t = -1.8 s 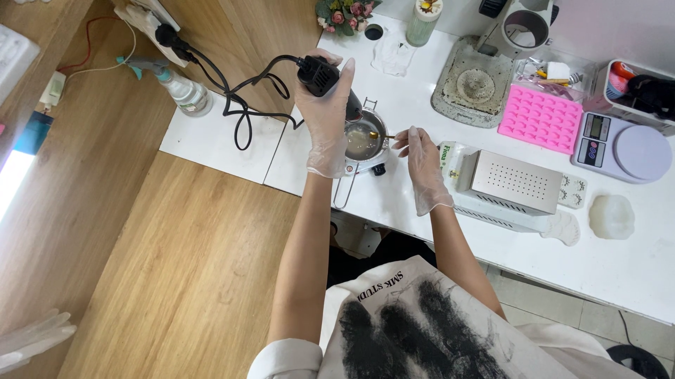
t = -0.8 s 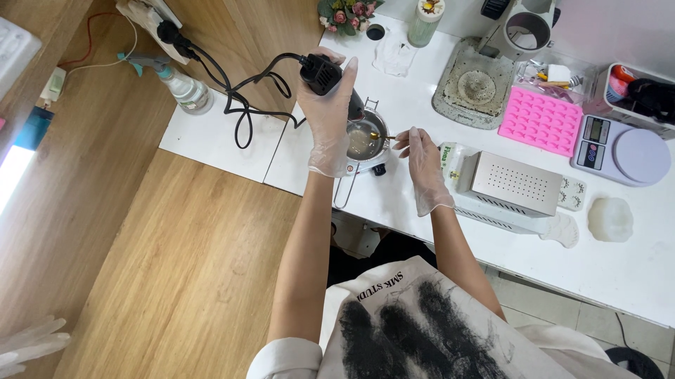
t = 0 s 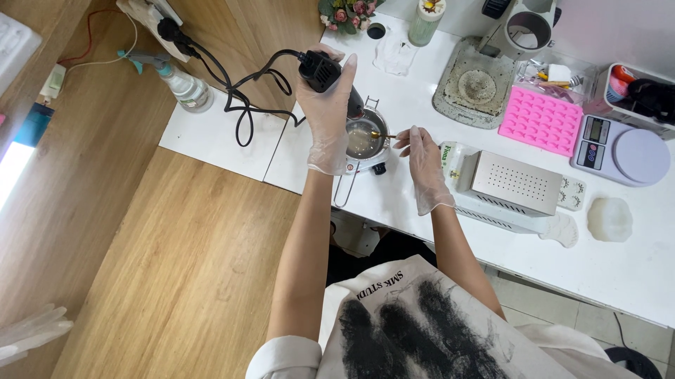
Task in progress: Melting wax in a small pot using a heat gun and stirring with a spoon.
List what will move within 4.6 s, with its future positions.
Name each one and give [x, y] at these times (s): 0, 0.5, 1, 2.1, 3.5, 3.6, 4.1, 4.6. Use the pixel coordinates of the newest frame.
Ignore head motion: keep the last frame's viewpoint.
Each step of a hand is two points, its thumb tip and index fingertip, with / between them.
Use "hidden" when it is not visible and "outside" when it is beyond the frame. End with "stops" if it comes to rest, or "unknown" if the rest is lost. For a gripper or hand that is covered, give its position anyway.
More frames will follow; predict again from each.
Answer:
left hand: [353, 61]/[335, 57] [353, 61]/[336, 57] [353, 62]/[337, 56] [349, 73]/[334, 76] [353, 68]/[341, 71] stops

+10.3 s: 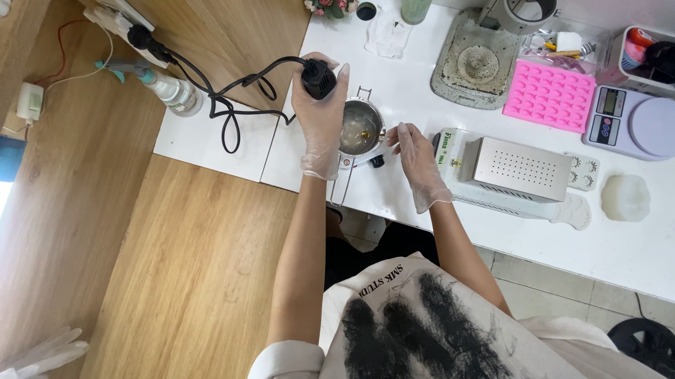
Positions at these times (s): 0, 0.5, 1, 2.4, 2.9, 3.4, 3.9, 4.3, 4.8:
black corded heat gun: [319, 85] [320, 77] [334, 68] [326, 67] stops
small gold spoon: [381, 135] [383, 135] [378, 133] [383, 134] [383, 134] [385, 122] stops
left hand: [347, 69]/[329, 67] [349, 62]/[332, 58] [361, 62]/[345, 55] [348, 50]/[337, 52] [341, 51]/[330, 51] [341, 49]/[330, 48] [339, 50]/[330, 51] stops
right hand: [401, 123]/[389, 140] [405, 120]/[392, 141] [398, 121]/[389, 144] [405, 126]/[392, 146] [404, 126]/[393, 145] [404, 108]/[396, 129] [394, 101]/[392, 121] [394, 101]/[396, 126] [396, 100]/[398, 127]

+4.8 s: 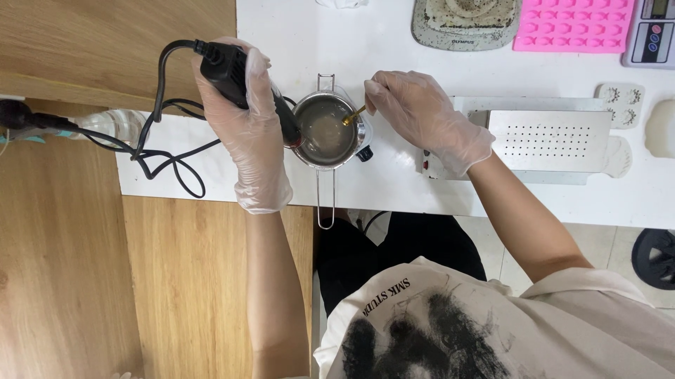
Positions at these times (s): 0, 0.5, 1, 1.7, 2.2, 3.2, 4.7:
black corded heat gun: [243, 87] [243, 90] [246, 93] [245, 94] [246, 96] [249, 112] [255, 108]
left hand: [261, 56]/[252, 60] [262, 59]/[251, 59] [263, 60]/[253, 62] [264, 64]/[254, 64] [263, 64]/[250, 56] [241, 78]/[235, 74] [246, 73]/[244, 70]

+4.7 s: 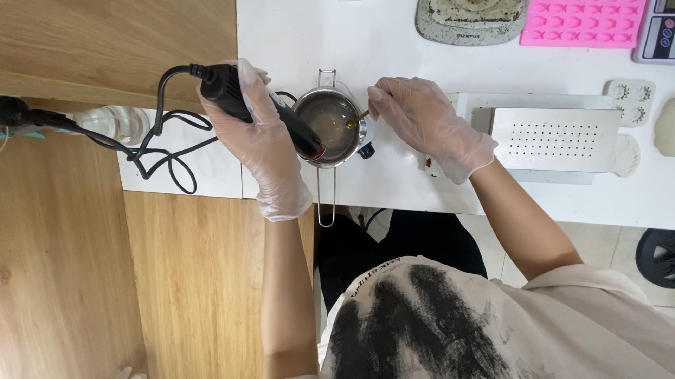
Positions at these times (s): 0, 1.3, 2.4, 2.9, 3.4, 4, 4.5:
black corded heat gun: [256, 107] [257, 107] [262, 111] [258, 116] [258, 120] [258, 122] [230, 126]
small gold spoon: [364, 115] [361, 118] [361, 118] [360, 117] [357, 121] [354, 121] [353, 126]
left hand: [248, 73]/[246, 69] [251, 72]/[246, 68] [263, 74]/[260, 76] [257, 83]/[255, 88] [256, 83]/[255, 85] [266, 92]/[247, 83] [228, 97]/[225, 101]
right hand: [372, 89]/[383, 114] [371, 92]/[382, 119] [370, 94]/[382, 119] [371, 94]/[385, 121] [370, 97]/[385, 126] [369, 94]/[384, 129] [364, 102]/[381, 130]

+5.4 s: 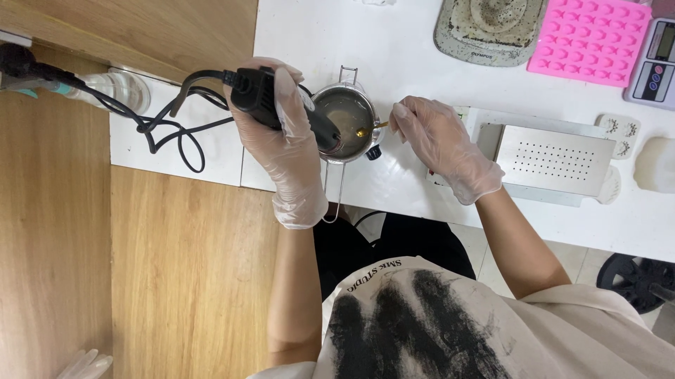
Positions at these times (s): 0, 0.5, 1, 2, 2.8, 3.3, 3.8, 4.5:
black corded heat gun: [280, 107] [264, 98] [276, 96] [276, 99] [318, 84] [317, 85] [311, 81] [266, 80]
left hand: [288, 75]/[284, 79] [278, 71]/[268, 72] [305, 71]/[287, 73] [305, 74]/[284, 75] [331, 53]/[322, 53] [335, 54]/[323, 55] [327, 50]/[315, 48] [294, 52]/[276, 46]
right hand: [397, 106]/[401, 132] [395, 107]/[398, 133] [394, 109]/[399, 135] [396, 111]/[399, 136] [398, 126]/[400, 146] stops

